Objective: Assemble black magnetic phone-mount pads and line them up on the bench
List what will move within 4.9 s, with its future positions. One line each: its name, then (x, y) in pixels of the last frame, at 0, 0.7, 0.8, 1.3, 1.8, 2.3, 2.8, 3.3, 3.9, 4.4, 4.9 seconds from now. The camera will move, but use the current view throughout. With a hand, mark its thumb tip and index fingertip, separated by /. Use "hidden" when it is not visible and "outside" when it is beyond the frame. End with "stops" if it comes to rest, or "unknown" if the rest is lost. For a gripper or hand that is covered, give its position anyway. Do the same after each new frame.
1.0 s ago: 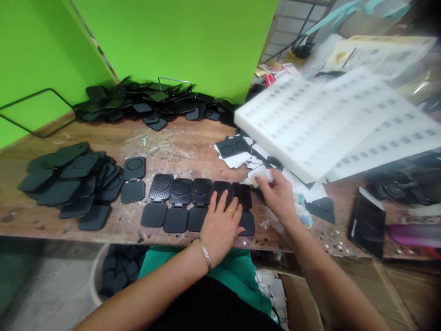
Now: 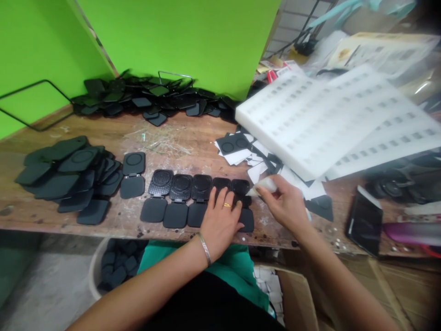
small white glue bottle: (265, 186) (261, 175) (268, 179) (251, 175) (240, 171) (226, 177) (247, 178) (219, 168) (212, 178) (217, 170) (202, 169)
left hand: (243, 223)/(241, 201) (242, 224)/(241, 201) (243, 224)/(241, 201) (227, 218)/(224, 200) (219, 220)/(219, 201) (221, 222)/(219, 201) (221, 224)/(220, 203) (198, 219)/(198, 202) (199, 219)/(199, 201) (199, 219)/(199, 202) (183, 217)/(181, 200)
right hand: (259, 187)/(263, 189) (256, 176)/(262, 178) (263, 180)/(267, 182) (250, 173)/(253, 177) (238, 171)/(243, 174) (220, 178)/(227, 181) (243, 178)/(248, 181) (217, 164)/(221, 167) (207, 179)/(216, 183) (211, 172)/(219, 175) (198, 166)/(206, 169)

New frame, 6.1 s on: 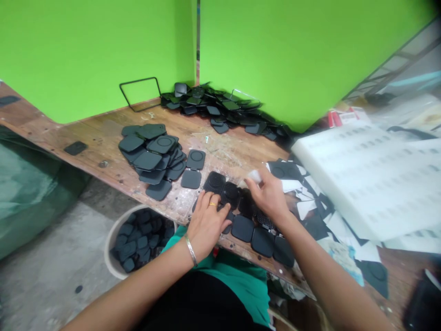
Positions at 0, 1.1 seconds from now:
small white glue bottle: (253, 177) (237, 171)
left hand: (229, 219)/(230, 205) (212, 208)/(212, 195)
right hand: (247, 179)/(254, 183) (235, 170)/(239, 174)

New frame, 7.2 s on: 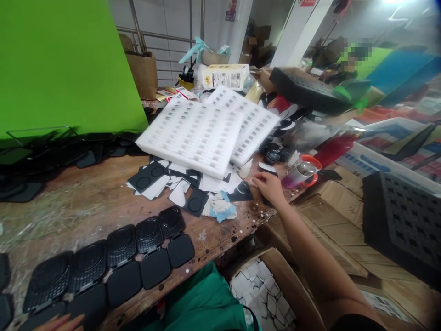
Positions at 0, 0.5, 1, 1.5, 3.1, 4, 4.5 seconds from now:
white slotted foam tray: (193, 134) (193, 134) (193, 134) (193, 134) (203, 145) (220, 134) outside
right hand: (254, 178)/(254, 177) (262, 167)/(261, 166) (226, 197)/(224, 199) (196, 209)/(197, 211) (193, 108)/(203, 109) (209, 93)/(216, 92) outside

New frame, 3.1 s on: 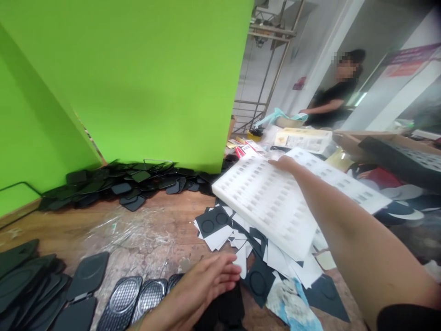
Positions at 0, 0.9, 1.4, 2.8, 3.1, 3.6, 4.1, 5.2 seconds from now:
white slotted foam tray: (270, 198) (323, 211) (414, 63) (303, 199) (290, 192) (288, 199) stops
left hand: (226, 251)/(236, 258) (313, 226)/(319, 249) (296, 159)/(256, 149) (251, 220)/(263, 207) (250, 221)/(263, 208) (241, 247)/(245, 230) outside/(228, 315) (228, 328)/(230, 302)
right hand: (268, 161)/(277, 163) (299, 157)/(309, 158) outside (276, 221)/(273, 223) (299, 214)/(299, 211) (278, 245)/(278, 246) (244, 282)/(247, 286) (283, 216)/(277, 214)

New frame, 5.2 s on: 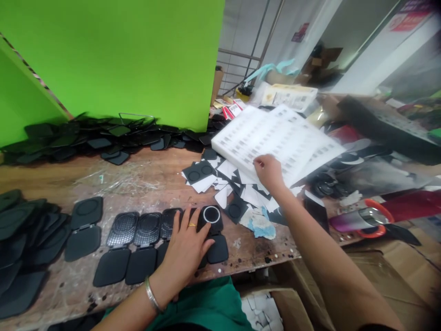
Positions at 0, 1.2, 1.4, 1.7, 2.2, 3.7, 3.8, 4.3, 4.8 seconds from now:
silver magnet ring: hidden (248, 159) (241, 159) (195, 207) (191, 220) stops
left hand: (209, 237)/(210, 223) (192, 244)/(191, 229) (190, 249)/(190, 232) (190, 252)/(190, 235) (190, 252)/(189, 236) (183, 246)/(189, 232) (181, 246)/(188, 231) (162, 243)/(165, 227) (163, 248)/(167, 234)
right hand: (257, 163)/(253, 163) (251, 158)/(251, 158) (246, 160)/(245, 155) (205, 210)/(200, 213) (199, 230)/(195, 230) (262, 149)/(257, 150) (267, 145)/(262, 146) (273, 160)/(271, 161) (272, 157)/(273, 159)

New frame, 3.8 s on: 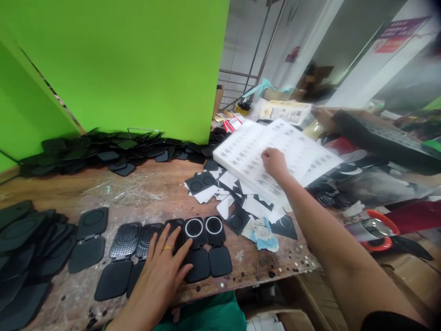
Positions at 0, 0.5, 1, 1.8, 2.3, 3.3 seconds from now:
left hand: (184, 257)/(191, 241) (165, 253)/(169, 237) (166, 259)/(170, 244) (170, 264)/(173, 246) (169, 264)/(173, 247) (147, 258)/(149, 243)
right hand: (267, 156)/(262, 157) (273, 170)/(271, 171) (272, 168)/(273, 170) (183, 230)/(182, 235) (180, 241)/(177, 243) (273, 166)/(271, 167)

